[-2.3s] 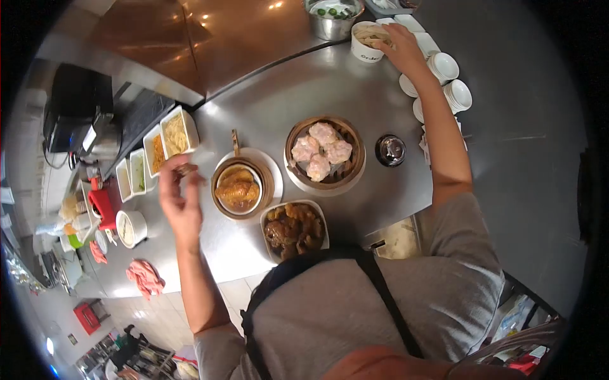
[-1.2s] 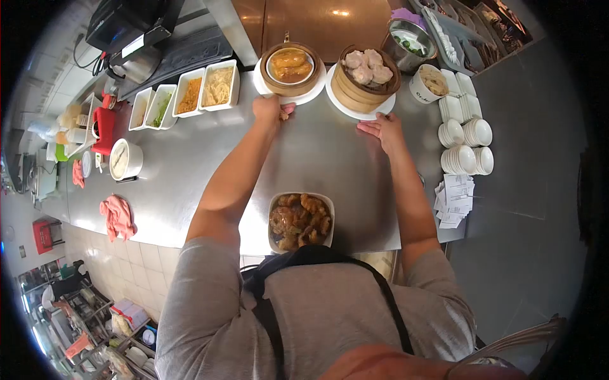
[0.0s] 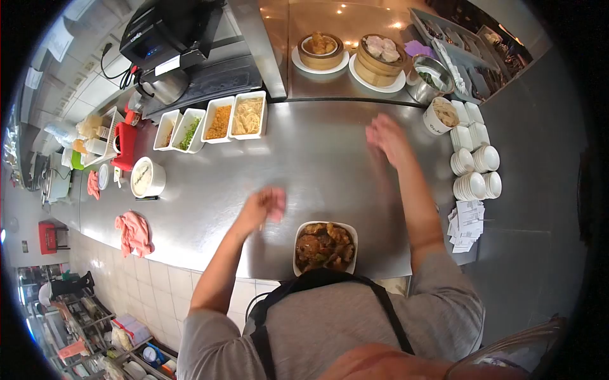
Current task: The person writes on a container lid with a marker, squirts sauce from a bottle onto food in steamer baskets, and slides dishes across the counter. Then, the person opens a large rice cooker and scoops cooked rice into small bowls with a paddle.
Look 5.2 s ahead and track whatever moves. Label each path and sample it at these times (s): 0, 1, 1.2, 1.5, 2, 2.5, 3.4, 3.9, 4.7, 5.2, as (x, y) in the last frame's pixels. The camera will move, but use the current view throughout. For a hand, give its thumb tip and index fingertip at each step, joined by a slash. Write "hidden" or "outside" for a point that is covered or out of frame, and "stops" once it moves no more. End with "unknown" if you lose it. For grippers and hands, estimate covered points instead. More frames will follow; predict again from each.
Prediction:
wooden clothespin: hidden (261, 251) (255, 249) (255, 247) (211, 250) (210, 283) hidden hidden (290, 285) hidden
left hand: (275, 203)/(285, 196) (262, 243)/(266, 226) (256, 253)/(260, 235) (249, 255)/(251, 245) (210, 264)/(208, 258) (211, 292)/(208, 290) (263, 279)/(264, 279) (273, 285)/(276, 284) (286, 297)/(288, 294) (263, 290)/(270, 286)
right hand: (379, 127)/(376, 122) (303, 230)/(298, 217) (263, 264)/(260, 262) (261, 255)/(262, 249) (250, 273)/(249, 266) (247, 286)/(248, 283) (260, 280)/(262, 279) (268, 278)/(272, 277) (290, 276)/(284, 277) (305, 273)/(311, 265)

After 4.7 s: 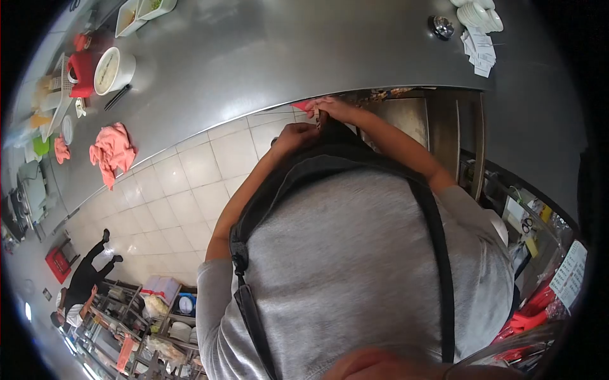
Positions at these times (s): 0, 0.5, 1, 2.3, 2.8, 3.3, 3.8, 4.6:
stack of small white bowls: hidden hidden hidden hidden hidden hidden outside (152, 116)
left hand: (317, 130)/(317, 131) (286, 132)/(292, 127) (186, 154)/(187, 146) (180, 106)/(173, 98) (180, 105)/(172, 97) (177, 106)/(169, 98) (204, 65)/(192, 55) (144, 124)/(145, 119)
right hand: (314, 105)/(306, 111) (330, 99)/(333, 91) (357, 99)/(361, 89) unknown

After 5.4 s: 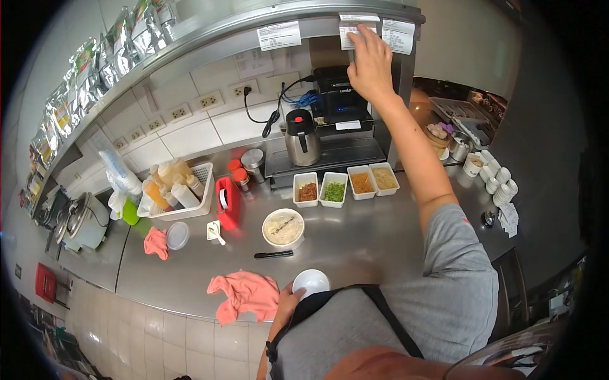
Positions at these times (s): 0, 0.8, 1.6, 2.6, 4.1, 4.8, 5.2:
paper order ticket: (357, 32) (355, 31) (355, 30) (359, 52) (466, 211) (491, 199) (512, 211)
right hand: (355, 60)/(347, 32) (355, 53)/(340, 26) (359, 61)/(330, 32) (360, 95)/(357, 63) (465, 216)/(470, 206) (490, 203)/(497, 193) (508, 208)/(515, 207)

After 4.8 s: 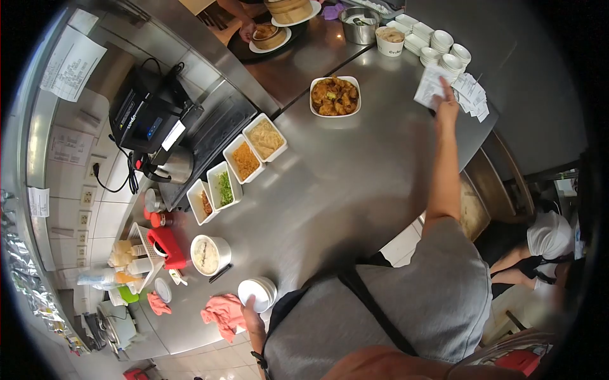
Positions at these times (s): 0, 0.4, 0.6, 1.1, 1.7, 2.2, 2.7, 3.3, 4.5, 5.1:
stack of small white bowls: (257, 294) (257, 294) (258, 293) (258, 292) (255, 296) (256, 295) (260, 287) (250, 321) (174, 370) (154, 367)
paper order ticket: (434, 86) (472, 81) (469, 78) (460, 83) (480, 55) (485, 74) (469, 95) hidden hidden hidden
left hand: (252, 296)/(249, 292) (252, 296)/(250, 291) (253, 296)/(252, 293) (252, 297)/(252, 292) (248, 296)/(248, 293) (245, 297)/(249, 295) (256, 295)/(255, 291) (248, 329)/(238, 320) (178, 371)/(165, 370) (156, 369)/(148, 367)
right hand: (434, 95)/(440, 77) (465, 79)/(474, 75) (465, 72)/(471, 63) (456, 74)/(461, 66) (479, 60)/(484, 53) (477, 76)/(481, 69) (460, 101)/(474, 96) (251, 318)/(244, 306) (172, 369)/(172, 362) (152, 364)/(153, 360)

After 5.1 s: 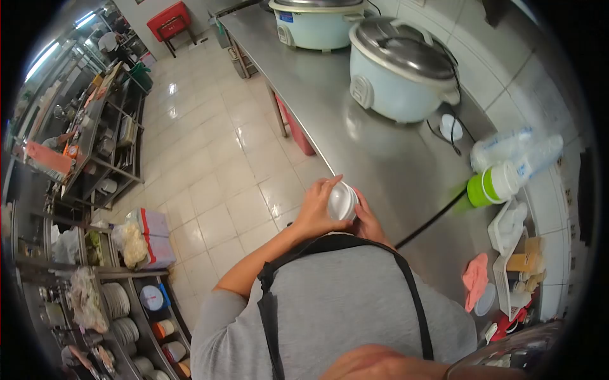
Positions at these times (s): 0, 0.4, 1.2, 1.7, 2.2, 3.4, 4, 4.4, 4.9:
stack of small white bowls: (342, 202) (333, 127) (308, 64) (277, 62) (259, 48) (263, 30) (265, 28) (266, 26) (261, 25)
white rice paddle: hidden hidden hidden hidden hidden outside outside outside (247, 12)
left hand: (348, 223)/(341, 176) (325, 137)/(333, 104) outside/(254, 6) outside outside outside outside outside (243, 17)/(244, 20)
right hand: (359, 202)/(353, 187) (328, 126)/(336, 122) (313, 55)/(317, 50) (278, 56)/(279, 55) (256, 43)/(260, 42) (266, 23)/(268, 21) (269, 20)/(271, 20) (267, 20)/(269, 19) (253, 4)/(257, 0)

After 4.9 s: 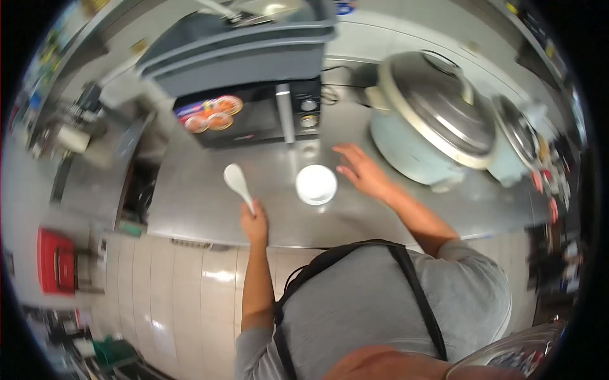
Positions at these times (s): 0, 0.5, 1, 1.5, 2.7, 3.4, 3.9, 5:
small white bowl: hidden hidden hidden hidden hidden (502, 141) (508, 118) (492, 116)
white rice paddle: (238, 183) (239, 184) (241, 183) (243, 185) (303, 149) (500, 101) (468, 114) (484, 87)
large steel rice cooker lid: (442, 101) (439, 98) (508, 113) (503, 231) (480, 209) (493, 200) stops
left hand: (255, 200)/(257, 203) (256, 201)/(257, 202) (257, 200)/(258, 202) (258, 198)/(258, 203) (314, 174)/(306, 174) (500, 121)/(492, 112) (455, 109)/(455, 108) (477, 82)/(470, 82)
right hand: (343, 165)/(338, 148) (459, 80)/(453, 65) (523, 95)/(522, 85) (508, 237)/(505, 235) (520, 233)/(512, 228) (523, 156)/(504, 130) (515, 122)/(513, 116) (505, 117)/(492, 108)

